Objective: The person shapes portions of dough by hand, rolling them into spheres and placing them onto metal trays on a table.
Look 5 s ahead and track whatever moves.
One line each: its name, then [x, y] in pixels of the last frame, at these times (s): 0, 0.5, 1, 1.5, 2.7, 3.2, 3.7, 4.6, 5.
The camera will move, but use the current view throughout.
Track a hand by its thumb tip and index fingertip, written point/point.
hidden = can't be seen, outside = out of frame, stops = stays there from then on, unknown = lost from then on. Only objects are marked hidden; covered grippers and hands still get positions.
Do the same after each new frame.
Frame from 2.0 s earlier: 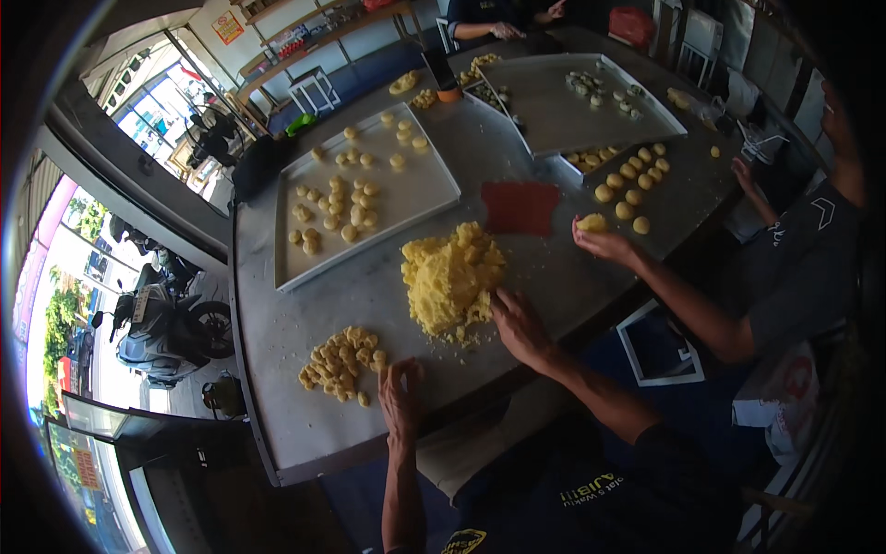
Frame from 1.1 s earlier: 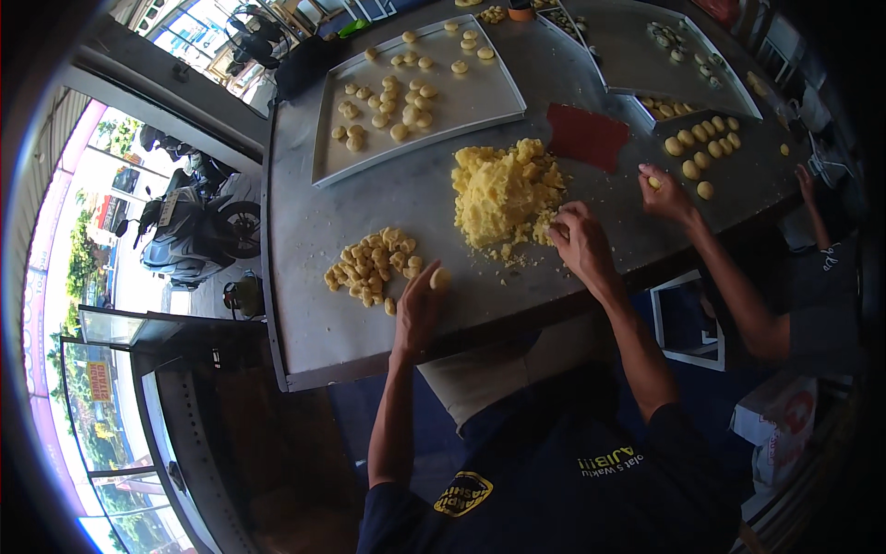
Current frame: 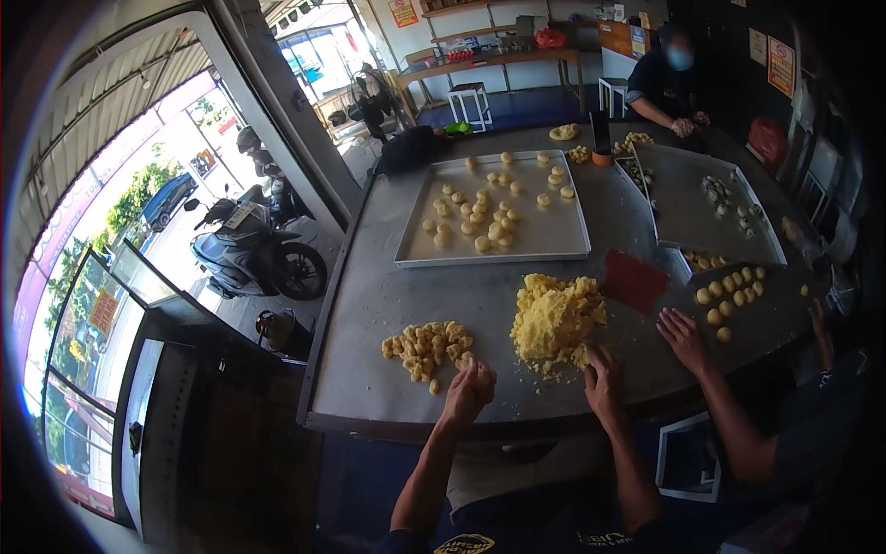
small yellow dough ball: [468, 363] [480, 372] [492, 380] hidden hidden hidden hidden hidden hidden
left hand: [476, 361]/[482, 378] [495, 368]/[509, 372] [482, 366]/[502, 365] [498, 379]/[496, 370] [463, 350]/[463, 335] [460, 357]/[458, 352] [498, 372]/[484, 360] [489, 393]/[485, 380] [483, 386]/[476, 378]
right hand: [589, 369]/[591, 345] [594, 369]/[597, 343] [592, 365]/[596, 342] [591, 369]/[594, 344] [600, 353]/[602, 332] [597, 358]/[593, 340] [617, 379]/[609, 352] [618, 363]/[607, 350] [622, 371]/[610, 356]

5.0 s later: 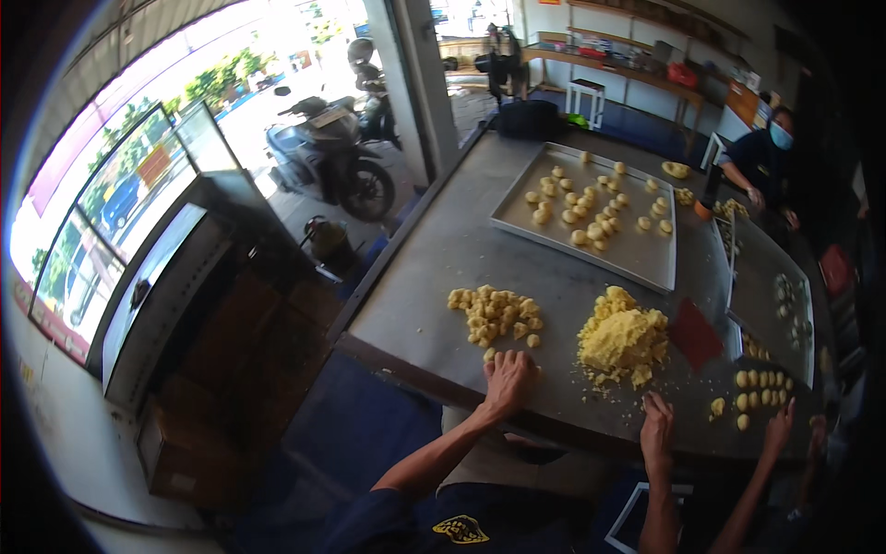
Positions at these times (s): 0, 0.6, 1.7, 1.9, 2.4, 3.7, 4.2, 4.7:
round yellow dough ball: hidden [594, 380] hidden hidden hidden [569, 265] stops
left hand: [532, 373]/[529, 363] [596, 378]/[594, 377] [563, 372]/[558, 384] [550, 362]/[552, 380] [553, 382]/[553, 378] [525, 344]/[534, 338] [552, 354]/[543, 337] [567, 346]/[565, 329]
right hand: [653, 414]/[650, 395] [604, 387]/[609, 374] [620, 380]/[644, 361] [629, 371]/[650, 345] [623, 399]/[639, 369] [643, 376]/[644, 358] [641, 386]/[650, 364] [636, 394]/[639, 376]

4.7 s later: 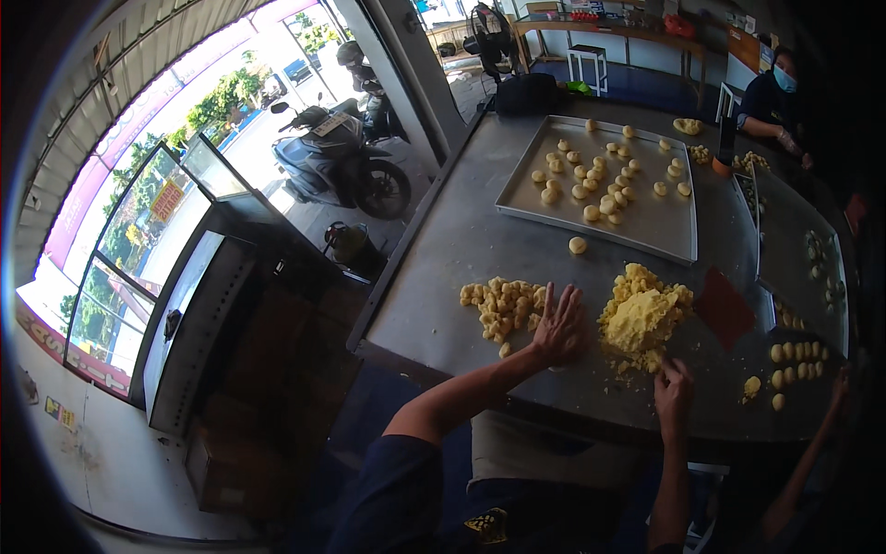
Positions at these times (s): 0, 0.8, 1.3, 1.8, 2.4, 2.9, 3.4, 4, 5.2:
yellow dough piece: hidden [563, 358] [546, 354] [549, 352] [592, 360] [589, 364] hidden hidden [562, 363]
left hand: [587, 331]/[583, 314] [553, 360]/[552, 350] [546, 348]/[545, 344] [548, 346]/[546, 343] [592, 354]/[595, 354] [596, 371]/[592, 357] [603, 378]/[608, 365] [611, 364]/[604, 365] [557, 346]/[559, 342]
right hand: [663, 376]/[666, 357] [665, 398]/[663, 379] [651, 402]/[652, 385] [610, 366]/[600, 357] [615, 377]/[615, 357] [600, 371]/[598, 357] [596, 372]/[602, 344] [649, 342]/[664, 310] [664, 373]/[666, 361]

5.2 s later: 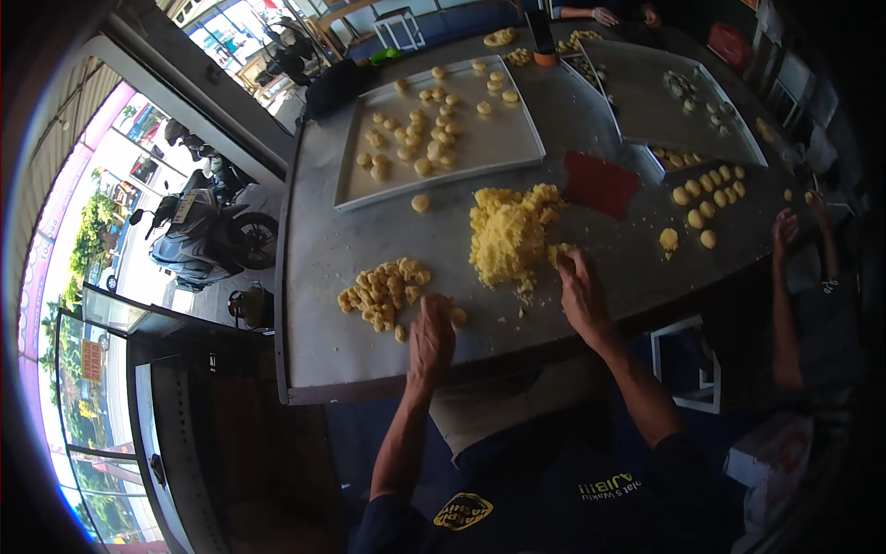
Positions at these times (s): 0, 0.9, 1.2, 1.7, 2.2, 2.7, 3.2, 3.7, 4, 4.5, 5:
left hand: [444, 304]/[445, 300] [384, 255]/[369, 231] outside outside [320, 421]/[387, 393] [442, 198]/[424, 191] [431, 224]/[433, 214] [416, 275]/[407, 265] [413, 273]/[406, 265] [418, 267]/[416, 262] [420, 252]/[420, 253]
right hand: [566, 273]/[562, 262] [565, 266]/[554, 243] [560, 275]/[550, 258] [565, 271]/[556, 246] [555, 274]/[545, 260] [572, 293]/[558, 271] [565, 279]/[562, 259] [568, 277]/[560, 261] [569, 272]/[561, 258] [581, 273]/[574, 253] [576, 260]/[569, 246]

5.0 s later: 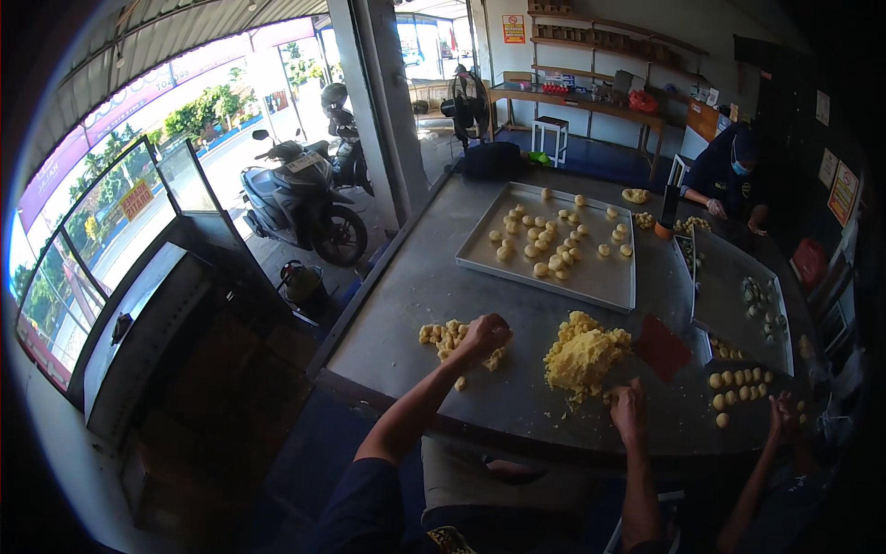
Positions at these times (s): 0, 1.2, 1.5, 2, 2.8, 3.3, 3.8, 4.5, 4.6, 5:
yellow dough piece: hidden hidden [509, 403] [505, 400] [497, 396] [512, 402] [529, 408] [518, 390] [518, 393] [519, 402]
left hand: [508, 332]/[506, 334] [534, 376]/[525, 364] [535, 377]/[532, 360] [516, 380]/[512, 371] [496, 386]/[495, 386] [540, 397]/[532, 394] [544, 414]/[541, 397] [517, 387]/[521, 397] [524, 395]/[525, 400] [520, 391]/[518, 392]
right hand: [617, 399]/[616, 387] [621, 407]/[620, 394] [626, 423]/[629, 409] [621, 427]/[618, 407] [536, 434]/[533, 407] [533, 405]/[532, 401] [534, 406]/[541, 385] [605, 397]/[601, 391] [593, 389]/[590, 388] [575, 394]/[576, 393]

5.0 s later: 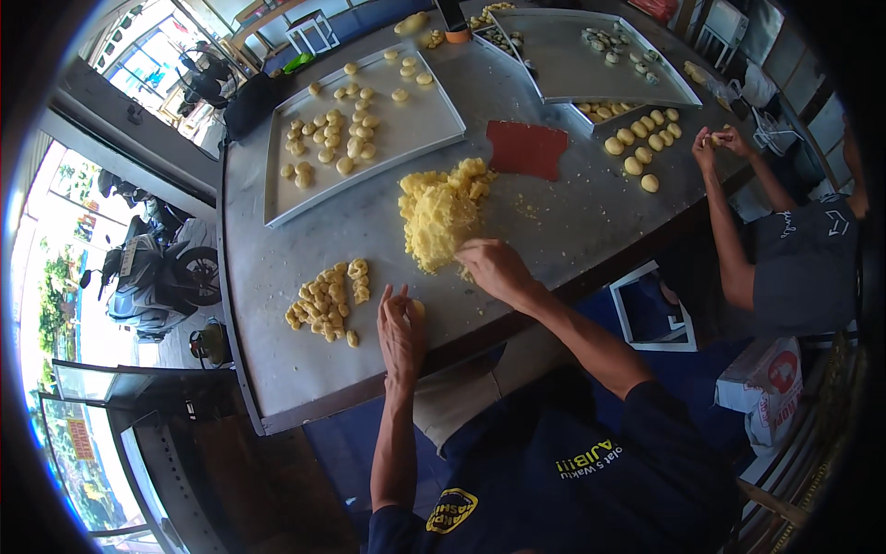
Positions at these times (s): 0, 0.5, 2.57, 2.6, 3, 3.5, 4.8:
flattened dough piece: hidden hidden hidden hidden [389, 322] [433, 278] [433, 296]
left hand: [409, 300]/[409, 300] [403, 267]/[392, 262] [396, 287]/[382, 277] [396, 288]/[381, 278] [389, 317]/[377, 310] [418, 277]/[430, 271] [455, 293]/[439, 289]
right hand: [465, 259]/[465, 258] [470, 255]/[472, 236] [513, 273]/[500, 255] [512, 272]/[499, 254] [493, 281]/[492, 251] [467, 277]/[457, 253] [533, 235]/[550, 208]

